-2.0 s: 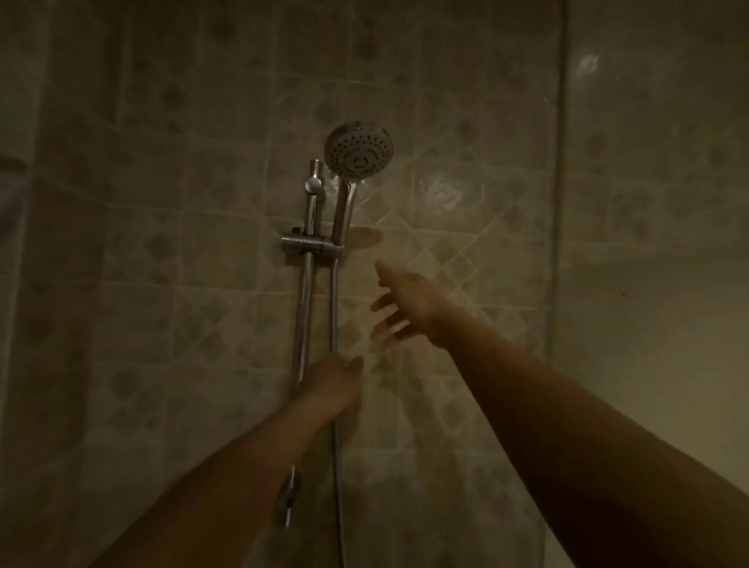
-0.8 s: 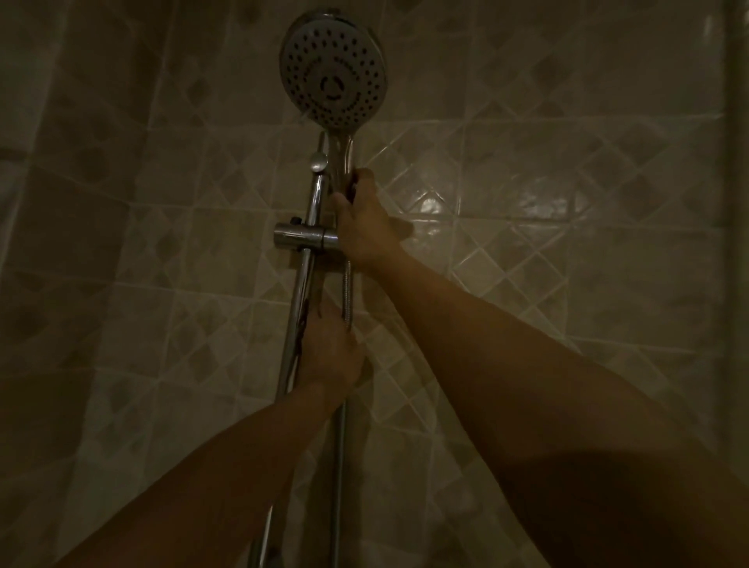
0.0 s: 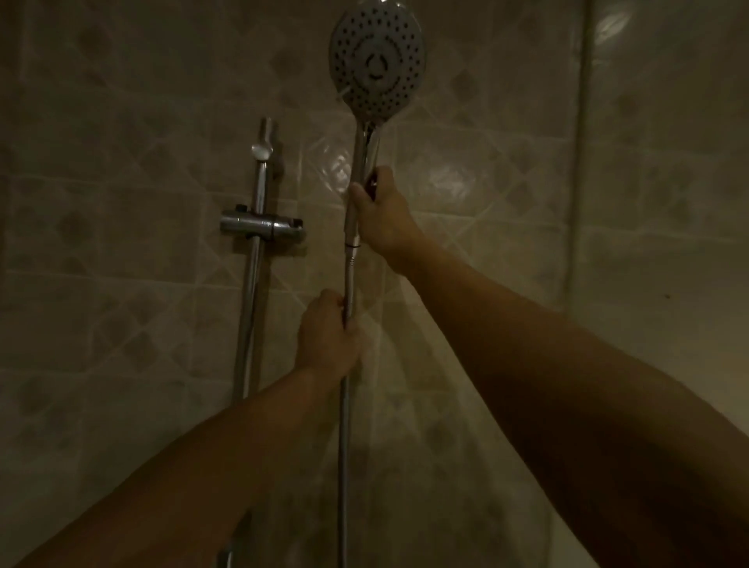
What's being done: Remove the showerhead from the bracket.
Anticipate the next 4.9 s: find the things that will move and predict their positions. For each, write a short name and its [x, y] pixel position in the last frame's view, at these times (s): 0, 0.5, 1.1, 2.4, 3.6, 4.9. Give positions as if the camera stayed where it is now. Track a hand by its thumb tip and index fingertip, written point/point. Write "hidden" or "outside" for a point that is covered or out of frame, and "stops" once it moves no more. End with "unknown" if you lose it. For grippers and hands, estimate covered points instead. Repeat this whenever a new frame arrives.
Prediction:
chrome handheld showerhead: [376, 82] [383, 362] [544, 386] outside outside outside
flexible metal shower hose: [345, 416] outside outside outside hidden hidden
left hand: [354, 311]/[351, 311] [351, 550]/[350, 565] outside outside outside outside
right hand: [353, 186]/[360, 193] [354, 454]/[355, 442] [438, 494]/[425, 489] outside outside outside

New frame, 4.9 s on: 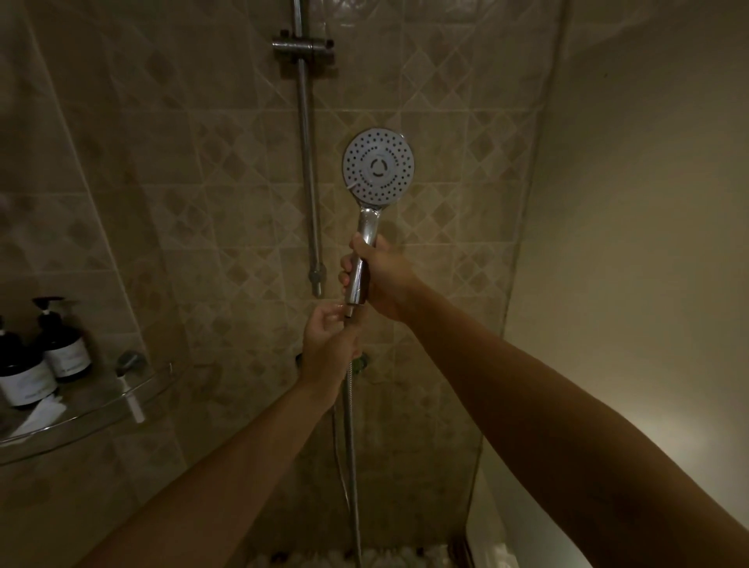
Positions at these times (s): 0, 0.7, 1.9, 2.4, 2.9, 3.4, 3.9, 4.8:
chrome handheld showerhead: [377, 177] [378, 176] [389, 173] [390, 163] [384, 156] [393, 157] stops
flexible metal shower hose: [351, 436] [353, 439] [356, 429] [365, 425] [359, 423] stops
left hand: [361, 310]/[353, 313] [354, 311]/[367, 316] [363, 302]/[367, 309] [369, 301]/[363, 300] [366, 291]/[360, 297] [372, 294]/[367, 295] [368, 297]/[370, 296] [366, 289]/[368, 291]
right hand: [352, 237]/[354, 243] [355, 237]/[358, 244] [365, 233]/[367, 240] [365, 224]/[366, 232] [360, 219]/[360, 226] [366, 219]/[366, 225] stops

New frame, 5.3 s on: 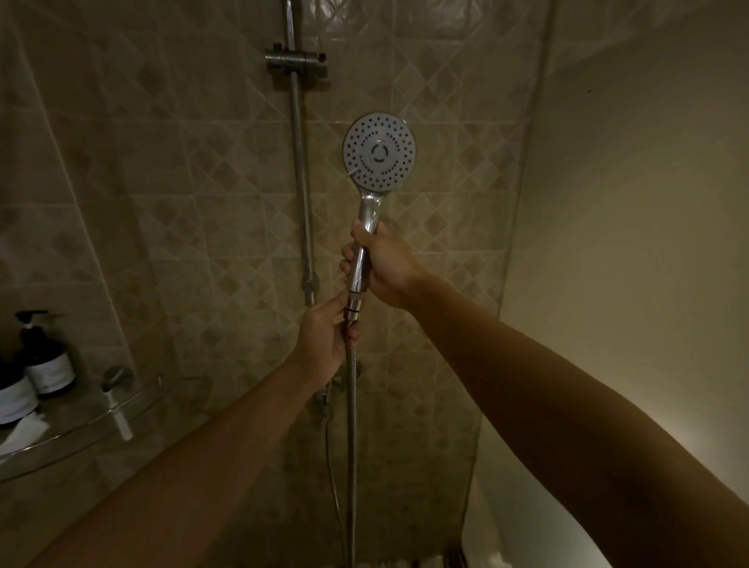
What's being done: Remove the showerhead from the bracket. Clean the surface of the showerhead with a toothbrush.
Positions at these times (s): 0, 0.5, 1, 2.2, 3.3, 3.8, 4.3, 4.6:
chrome handheld showerhead: [378, 163] [381, 163] [424, 172] [402, 116] [381, 22] [386, 29] [375, 38] [349, 102]
flexible metal shower hose: [352, 433] [354, 433] [349, 414] [373, 258] [380, 135] [370, 142] [369, 156] [322, 336]
left hand: [352, 295]/[364, 297] [350, 293]/[358, 301] [355, 272]/[364, 275] [375, 160]/[361, 155] [335, 50]/[325, 30] [326, 56]/[321, 43] [322, 73]/[318, 55] [322, 173]/[322, 165]
right hand: [354, 226]/[356, 234] [360, 228]/[362, 231] [402, 233]/[401, 233] [389, 171]/[387, 175] [359, 77]/[357, 76] [361, 80]/[357, 79] [352, 91]/[350, 90] [337, 150]/[334, 153]

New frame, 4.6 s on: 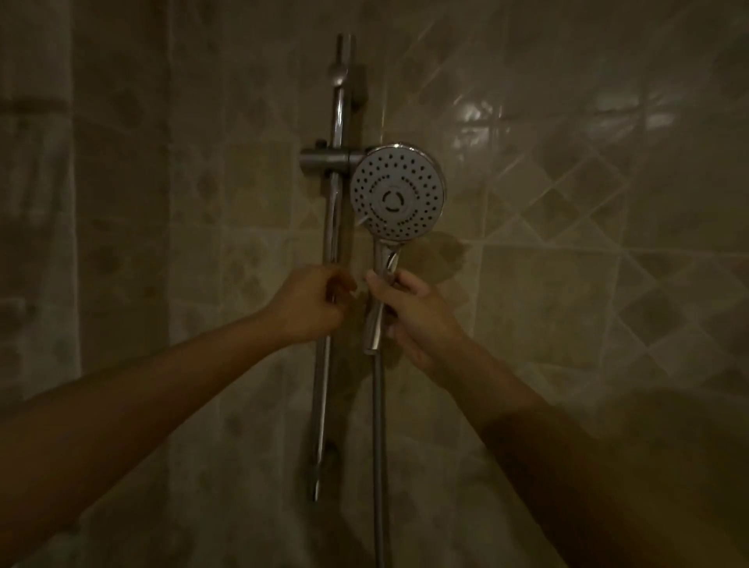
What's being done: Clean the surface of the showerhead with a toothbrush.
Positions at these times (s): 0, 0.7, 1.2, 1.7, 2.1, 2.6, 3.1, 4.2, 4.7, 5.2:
chrome handheld showerhead: [397, 206] outside outside outside outside outside outside hidden outside outside
left hand: [349, 306]/[354, 293] outside outside outside outside outside outside unknown
right hand: [366, 279]/[364, 281] outside outside outside outside outside outside unknown

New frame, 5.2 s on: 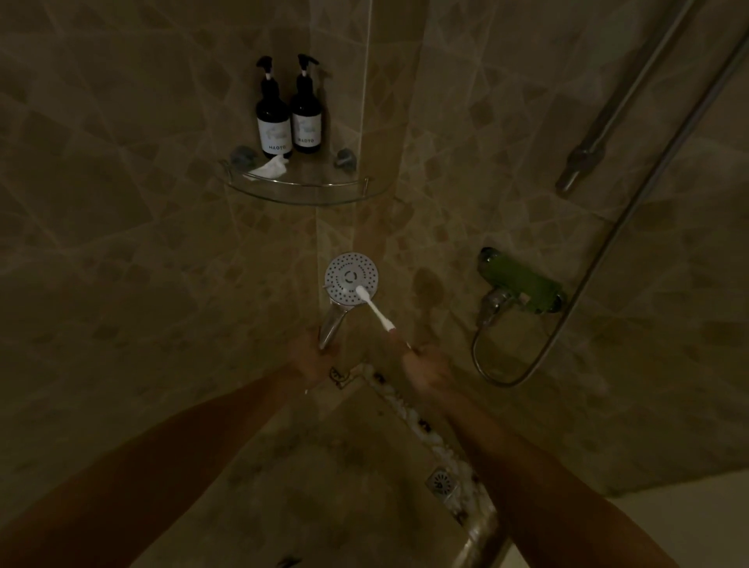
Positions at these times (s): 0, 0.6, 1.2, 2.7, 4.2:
chrome handheld showerhead: [350, 285] [348, 294] [354, 294] [351, 296] [353, 303]
white toothbrush: [382, 316] [389, 315] [362, 330] [374, 316] [362, 302]
left hand: [339, 343]/[331, 348] [331, 354]/[327, 352] [335, 353]/[328, 352] [337, 352]/[328, 358] [329, 356]/[316, 350]
right hand: [393, 329]/[395, 364] [396, 335]/[397, 363] [374, 335]/[383, 370] [385, 326]/[387, 352] [373, 311]/[376, 336]

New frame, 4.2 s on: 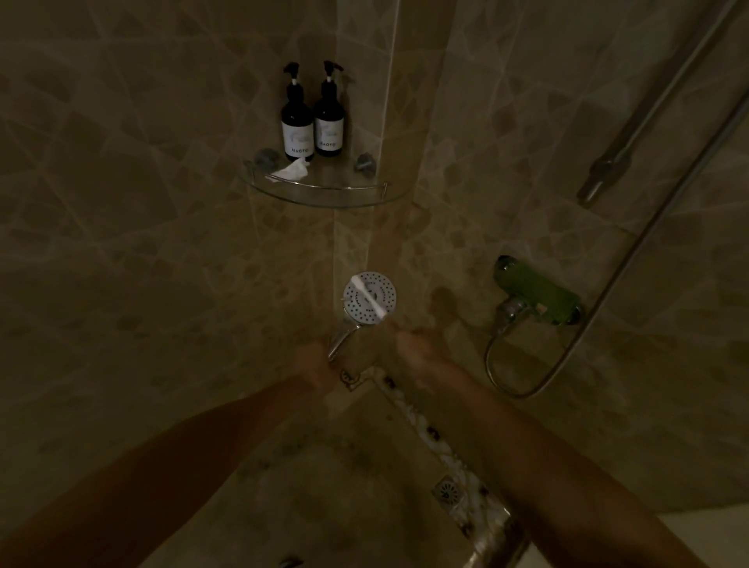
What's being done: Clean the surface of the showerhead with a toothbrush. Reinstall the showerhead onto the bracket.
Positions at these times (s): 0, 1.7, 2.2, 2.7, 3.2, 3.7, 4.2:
chrome handheld showerhead: [367, 305] [341, 300] [304, 273] [304, 243] [305, 243] [306, 244] [393, 280]
white toothbrush: [376, 305] hidden [344, 261] [342, 210] [345, 186] [346, 177] [345, 186]
left hand: [341, 356]/[328, 350] [316, 348]/[306, 344] [294, 327]/[282, 328] [301, 285]/[288, 288] [306, 282]/[289, 283] [302, 286]/[288, 286] [369, 322]/[364, 326]

